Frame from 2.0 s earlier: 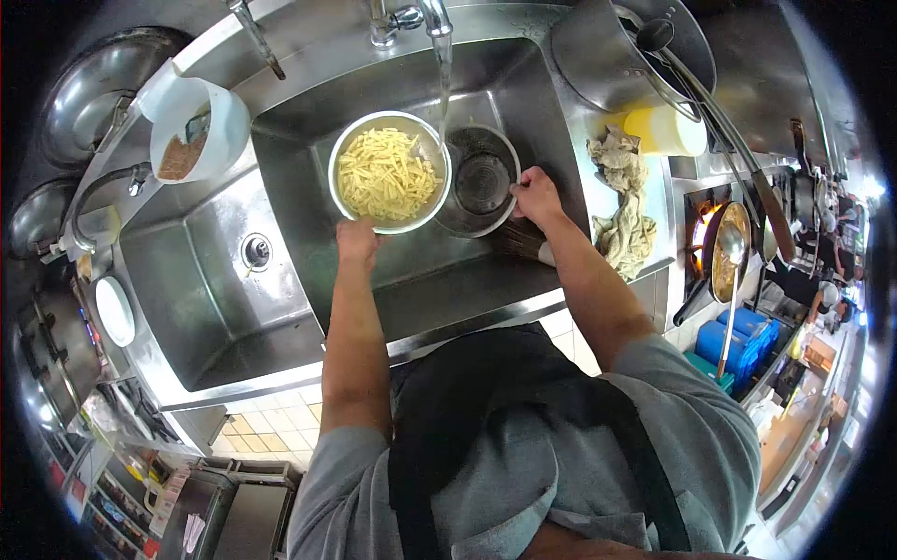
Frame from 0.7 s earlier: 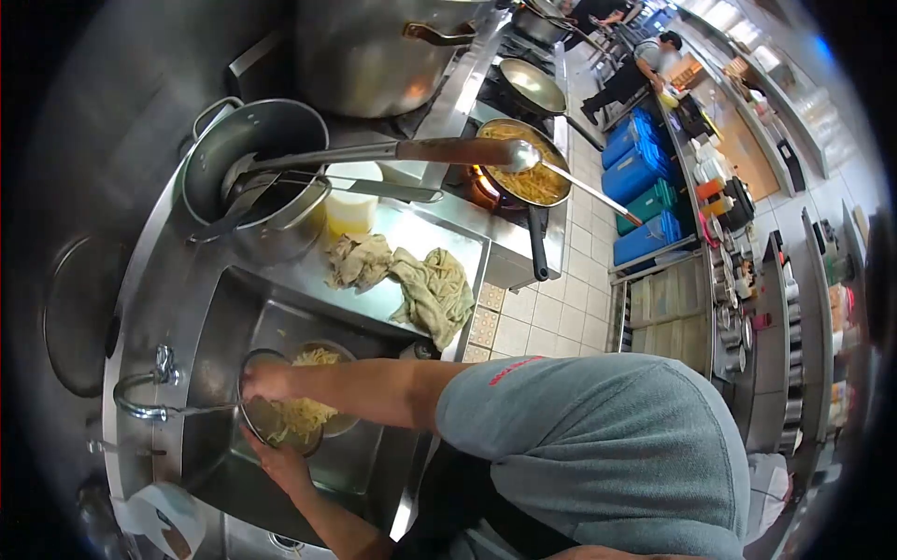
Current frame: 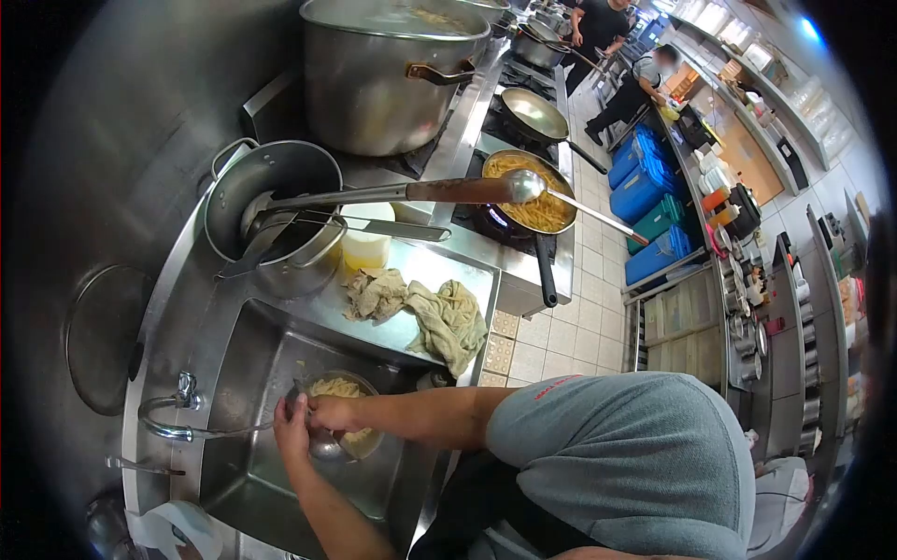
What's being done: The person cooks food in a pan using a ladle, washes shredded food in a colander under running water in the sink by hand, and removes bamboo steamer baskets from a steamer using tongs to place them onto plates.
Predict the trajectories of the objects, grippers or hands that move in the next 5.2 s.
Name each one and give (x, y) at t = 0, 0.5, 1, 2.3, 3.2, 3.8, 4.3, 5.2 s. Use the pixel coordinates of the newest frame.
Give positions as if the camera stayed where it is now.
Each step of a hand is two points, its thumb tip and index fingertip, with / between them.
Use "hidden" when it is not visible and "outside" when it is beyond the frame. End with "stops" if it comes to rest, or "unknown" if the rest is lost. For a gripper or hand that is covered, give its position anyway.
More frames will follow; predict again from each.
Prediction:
steel mixing bowl: (317, 424) (308, 421) (310, 430) (298, 418) (291, 423) (306, 404) (314, 407) (316, 416)
left hand: (297, 398)/(282, 399) (282, 433)/(275, 419) (278, 460)/(265, 447) (272, 467)/(258, 463) (266, 464)/(255, 462) (269, 420)/(260, 414) (281, 414)/(275, 409) (283, 427)/(280, 422)
right hand: (309, 427)/(301, 415) (307, 457)/(298, 456) (287, 420)/(285, 413) (291, 462)/(290, 459) (335, 442)/(331, 435) (420, 426)/(415, 420) (441, 418)/(440, 414) (452, 446)/(446, 440)

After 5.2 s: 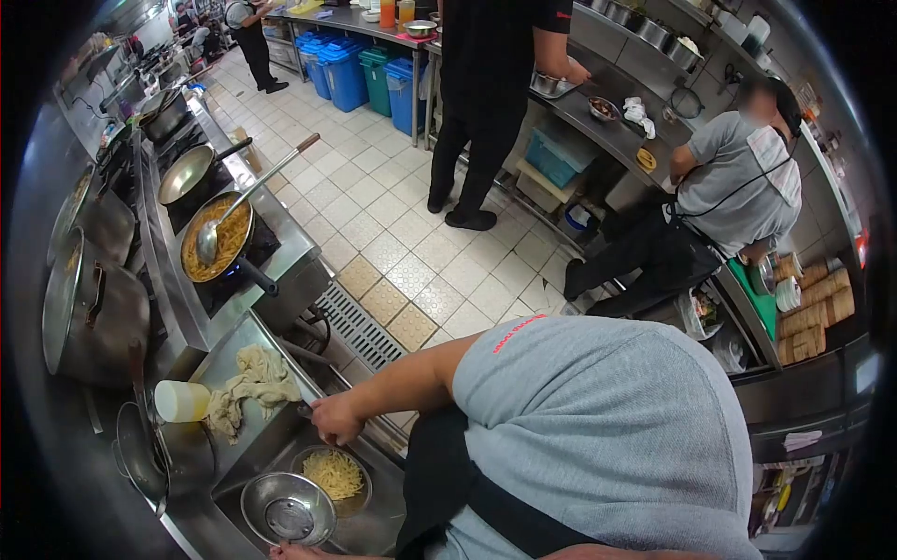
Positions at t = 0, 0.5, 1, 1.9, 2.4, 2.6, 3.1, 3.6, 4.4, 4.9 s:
steel mixing bowl: (287, 510) (307, 504) (325, 498) (299, 522) (286, 526) (286, 536) (291, 518) (293, 481) (259, 519) outside

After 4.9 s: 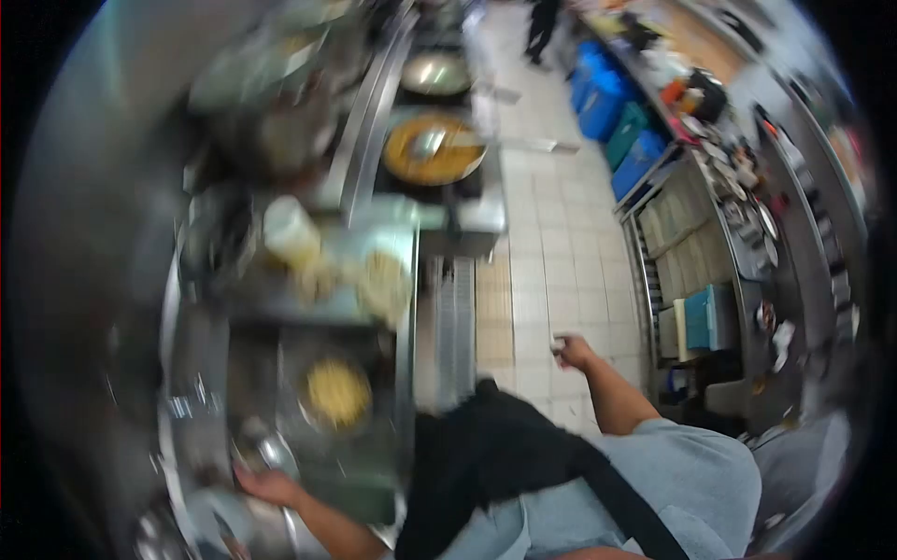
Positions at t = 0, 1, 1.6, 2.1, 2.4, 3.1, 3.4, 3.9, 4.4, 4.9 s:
steel mixing bowl: (269, 455) (357, 454) stops
steel colander: (336, 393) (336, 393) (336, 393) (335, 392) (335, 387) (290, 390) (281, 402) (275, 397) (270, 403) (270, 405)
pale yellow shredded food: (336, 392) (336, 392) (336, 392) (337, 392) (337, 389) (295, 392) (288, 402) (280, 397) (276, 412) (278, 410)
left hand: (247, 475)/(237, 465) (245, 371)/(250, 372) (270, 396)/(271, 389) (335, 426)/(340, 425) (343, 420)/(340, 419) (313, 423)/(311, 418) (312, 430)/(312, 426) (310, 435)/(305, 421) (301, 431)/(286, 433) (299, 429)/(297, 427)
right hand: (556, 352)/(556, 340) (563, 386)/(568, 372) (571, 400)/(577, 389) (582, 414)/(589, 403) (586, 415)/(592, 405) (557, 383)/(561, 371) (446, 341)/(441, 333) (324, 374)/(331, 370) (261, 401)/(265, 375) (250, 403)/(253, 386)

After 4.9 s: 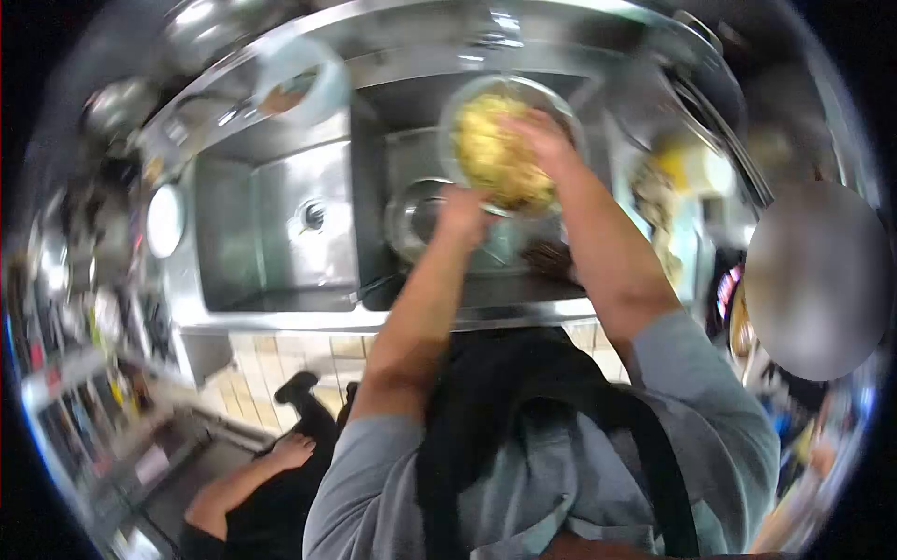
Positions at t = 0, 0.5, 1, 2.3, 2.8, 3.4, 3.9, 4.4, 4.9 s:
steel colander: (510, 146) (488, 132) (522, 132) (550, 145) (538, 138) (517, 142) (511, 134) (508, 146) (519, 140)
pale yellow shredded food: (498, 151) (481, 140) (520, 143) (543, 148) (526, 132) (503, 153) (494, 143) (497, 153) (499, 142)
left hand: (489, 190)/(483, 180) (477, 168)/(455, 144) (484, 171)/(488, 162) (498, 176)/(502, 170) (484, 168)/(491, 161) (473, 171)/(476, 160) (476, 171)/(473, 156) (467, 181)/(472, 171) (483, 177)/(479, 155)
right hand: (507, 118)/(521, 114) (503, 117)/(506, 101) (510, 101)/(504, 103) (517, 133)/(535, 117) (501, 134)/(514, 119) (495, 133)/(502, 110) (496, 147)/(523, 123) (507, 124)/(517, 108) (518, 129)/(542, 131)

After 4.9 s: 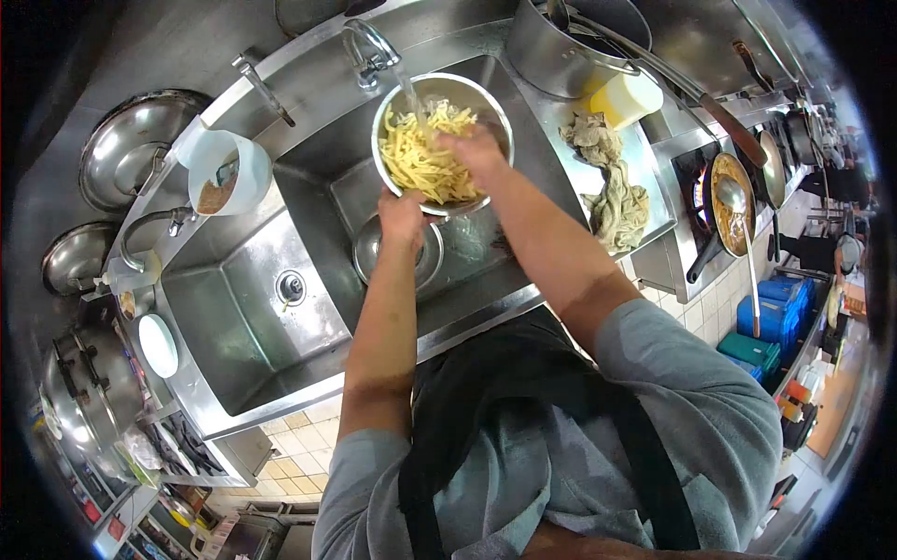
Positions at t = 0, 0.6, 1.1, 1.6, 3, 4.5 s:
steel colander: (443, 144) (448, 147) (453, 147) (450, 150) (453, 135) (445, 177)
pale yellow shredded food: (426, 154) (442, 139) (467, 136) (428, 159) (473, 132) (456, 187)
left hand: (423, 194)/(412, 174) (419, 195)/(423, 190) (420, 191)/(424, 185) (427, 197)/(425, 185) (417, 192)/(415, 175) (434, 213)/(428, 200)
right hand: (439, 135)/(462, 125) (426, 159)/(406, 138) (431, 180)/(416, 174) (422, 170)/(424, 136) (428, 153)/(418, 122) (638, 317)/(636, 309)

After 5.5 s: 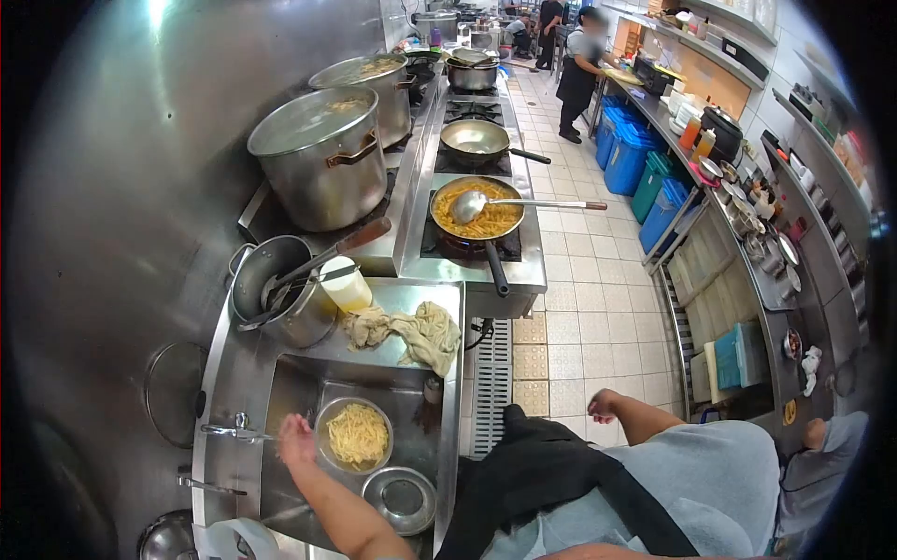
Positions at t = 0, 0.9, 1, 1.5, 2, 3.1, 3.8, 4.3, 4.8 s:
steel colander: (355, 435) (355, 435) (355, 435) (355, 435) (355, 435) (355, 426) (331, 431) (334, 423) (358, 436)
pale yellow shredded food: (356, 434) (356, 434) (356, 434) (356, 434) (356, 434) (354, 425) (336, 432) (334, 424) (357, 437)
left hand: (289, 418)/(290, 415) (294, 431)/(296, 426) (295, 427)/(299, 423) (413, 423)/(407, 428) (327, 433)/(326, 433) (355, 454)/(358, 458) (349, 467)/(350, 460) (346, 463)/(342, 455) (368, 460)/(367, 460)
right hand: (590, 412)/(589, 416) (541, 316)/(535, 308) (560, 364)/(560, 349) (518, 354)/(521, 348) (503, 374)/(510, 371) (631, 424)/(632, 425) (583, 404)/(585, 406) (584, 410)/(584, 413) (584, 403)/(585, 402)

